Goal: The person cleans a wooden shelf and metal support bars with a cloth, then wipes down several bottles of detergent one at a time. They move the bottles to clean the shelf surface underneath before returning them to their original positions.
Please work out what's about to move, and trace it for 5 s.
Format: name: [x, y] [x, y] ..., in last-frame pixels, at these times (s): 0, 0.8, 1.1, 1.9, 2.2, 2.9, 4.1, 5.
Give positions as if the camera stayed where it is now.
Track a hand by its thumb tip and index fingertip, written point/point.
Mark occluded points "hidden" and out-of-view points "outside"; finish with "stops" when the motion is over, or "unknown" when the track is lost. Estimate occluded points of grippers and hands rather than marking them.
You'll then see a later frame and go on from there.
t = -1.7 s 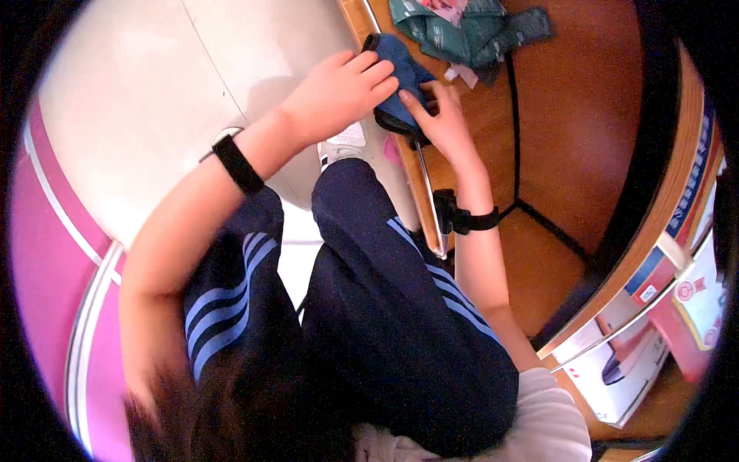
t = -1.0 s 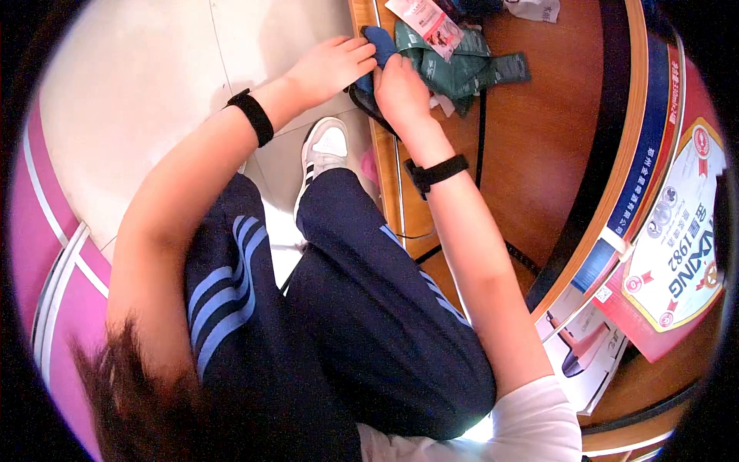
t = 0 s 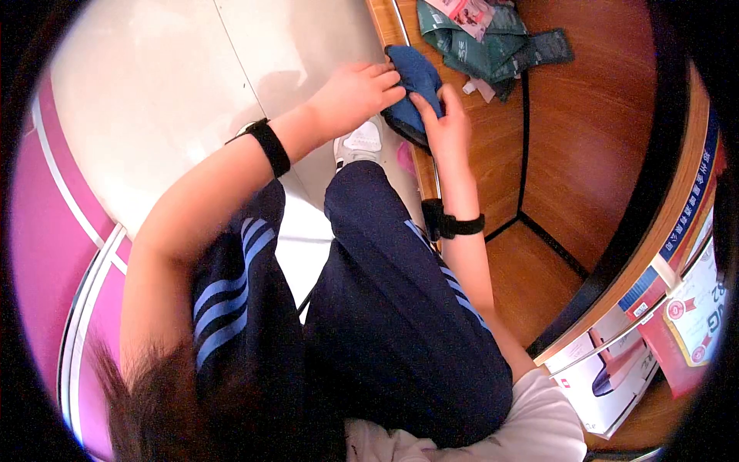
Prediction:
blue cleaning cloth with dark trim: [412, 92] [416, 109] [410, 91] [407, 84] [393, 47] [387, 4] [422, 35] [430, 137]
left hand: [381, 96]/[395, 87] [379, 110]/[393, 102] [374, 93]/[390, 82] [383, 88]/[394, 75] [372, 49]/[379, 36] outside [390, 45]/[401, 15] [390, 146]/[410, 136]
right hand: [411, 90]/[433, 97] [412, 111]/[436, 105] [411, 97]/[436, 90] [416, 85]/[432, 80] [399, 44]/[416, 36] outside [452, 26]/[454, 30] [426, 152]/[445, 153]

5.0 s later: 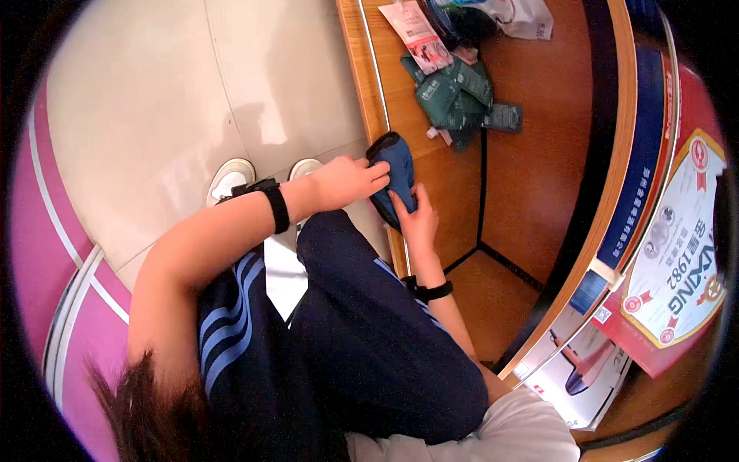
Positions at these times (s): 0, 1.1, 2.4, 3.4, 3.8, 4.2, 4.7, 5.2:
blue cleaning cloth with dark trim: [395, 177] [369, 71] [372, 81] [386, 145] [386, 181] [383, 185] [377, 163] [379, 171]
left hand: [360, 185]/[378, 177] [342, 108]/[365, 75] [335, 93]/[355, 79] [359, 160]/[369, 155] [357, 194]/[365, 188] [357, 195]/[363, 191] [348, 174]/[357, 170] [349, 184]/[357, 180]
right hand: [392, 191]/[408, 191] [370, 94]/[390, 82] [372, 92]/[387, 73] [384, 181]/[403, 156] [389, 206]/[402, 189] [391, 207]/[403, 194] [379, 187]/[400, 171] [378, 194]/[402, 177]

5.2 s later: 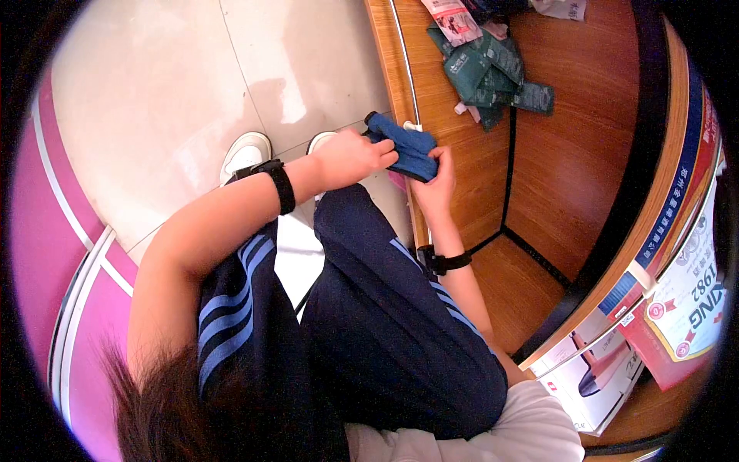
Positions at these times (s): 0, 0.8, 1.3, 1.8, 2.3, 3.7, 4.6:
blue cleaning cloth with dark trim: [404, 147] [427, 147] hidden outside outside hidden [712, 247]
left hand: [372, 160]/[381, 155] [383, 144]/[399, 134] unknown
right hand: [403, 171]/[429, 154] [441, 180]/[460, 151] unknown

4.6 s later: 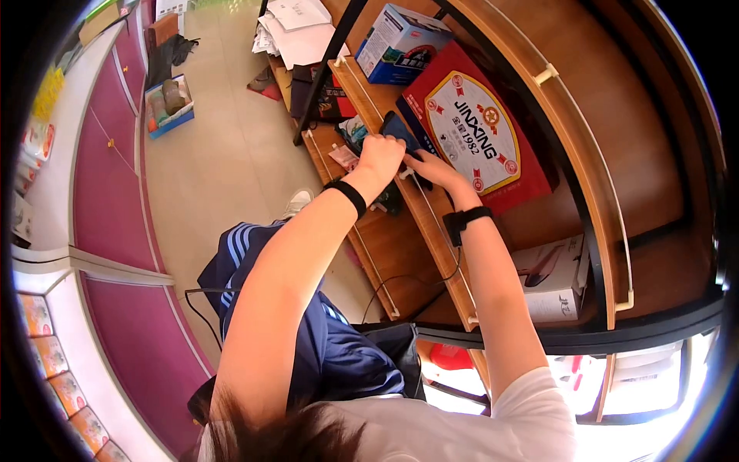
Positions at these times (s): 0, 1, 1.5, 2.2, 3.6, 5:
blue cleaning cloth with dark trim: [401, 135] [375, 101] [408, 147] [396, 117] [393, 121] [387, 112]
left hand: [389, 153]/[392, 146] [372, 119]/[374, 112] [398, 165]/[395, 163] [381, 125]/[383, 120] [388, 136]/[387, 137] [377, 119]/[377, 121]
right hand: [400, 151]/[413, 152] [379, 120]/[392, 110] [395, 183]/[410, 170] [389, 128]/[409, 129] [389, 141]/[404, 131] [384, 127]/[397, 125]

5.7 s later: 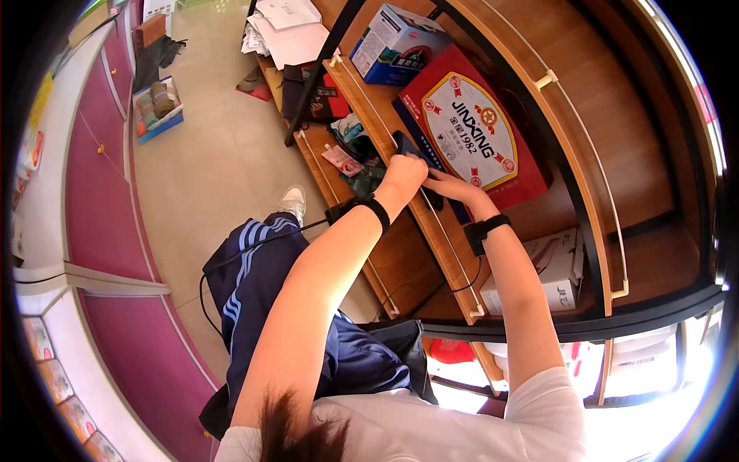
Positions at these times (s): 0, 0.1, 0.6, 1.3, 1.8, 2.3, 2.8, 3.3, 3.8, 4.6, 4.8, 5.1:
blue cleaning cloth with dark trim: [416, 159] [414, 156] [400, 131] [357, 86] [357, 85] [381, 126] [387, 129] [379, 117] [348, 80] [370, 111] [400, 131] [429, 178]
left hand: [409, 171]/[410, 167] [408, 167]/[410, 162] [390, 141]/[391, 133] [353, 104]/[358, 93] [350, 101]/[352, 91] [382, 150]/[381, 145] [380, 153]/[381, 147] [373, 139]/[375, 130] [348, 100]/[350, 92] [367, 135]/[369, 127] [393, 144]/[396, 137] [425, 193]/[428, 186]
right hand: [417, 175]/[424, 168] [415, 172]/[421, 165] [393, 142]/[406, 139] [355, 108]/[366, 88] [352, 107]/[360, 90] [385, 156]/[396, 137] [385, 164]/[399, 137] [380, 148]/[375, 114] [353, 102]/[355, 82] [372, 139]/[382, 111] [396, 152]/[408, 137] [428, 200]/[438, 181]

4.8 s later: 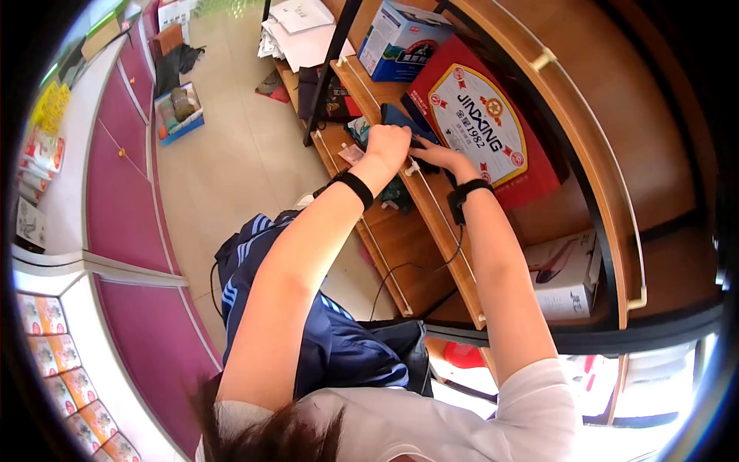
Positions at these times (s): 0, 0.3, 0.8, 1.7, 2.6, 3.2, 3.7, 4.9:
blue cleaning cloth with dark trim: [404, 127] [434, 174] [478, 246] [474, 235] [474, 252] [479, 240] [497, 225] [475, 209]
left hand: [396, 140]/[399, 133] [428, 189]/[432, 182] [449, 255]/[461, 247] [478, 262]/[467, 243] [448, 276]/[465, 267] [449, 278]/[468, 267] [460, 288]/[460, 284] [444, 174]/[452, 166]
right hand: [400, 148]/[416, 133] [433, 197]/[447, 177] [463, 263]/[482, 257] [477, 227]/[482, 227] [475, 275]/[492, 251] [493, 255]/[495, 236] [497, 221]/[505, 209] [486, 226]/[500, 210]

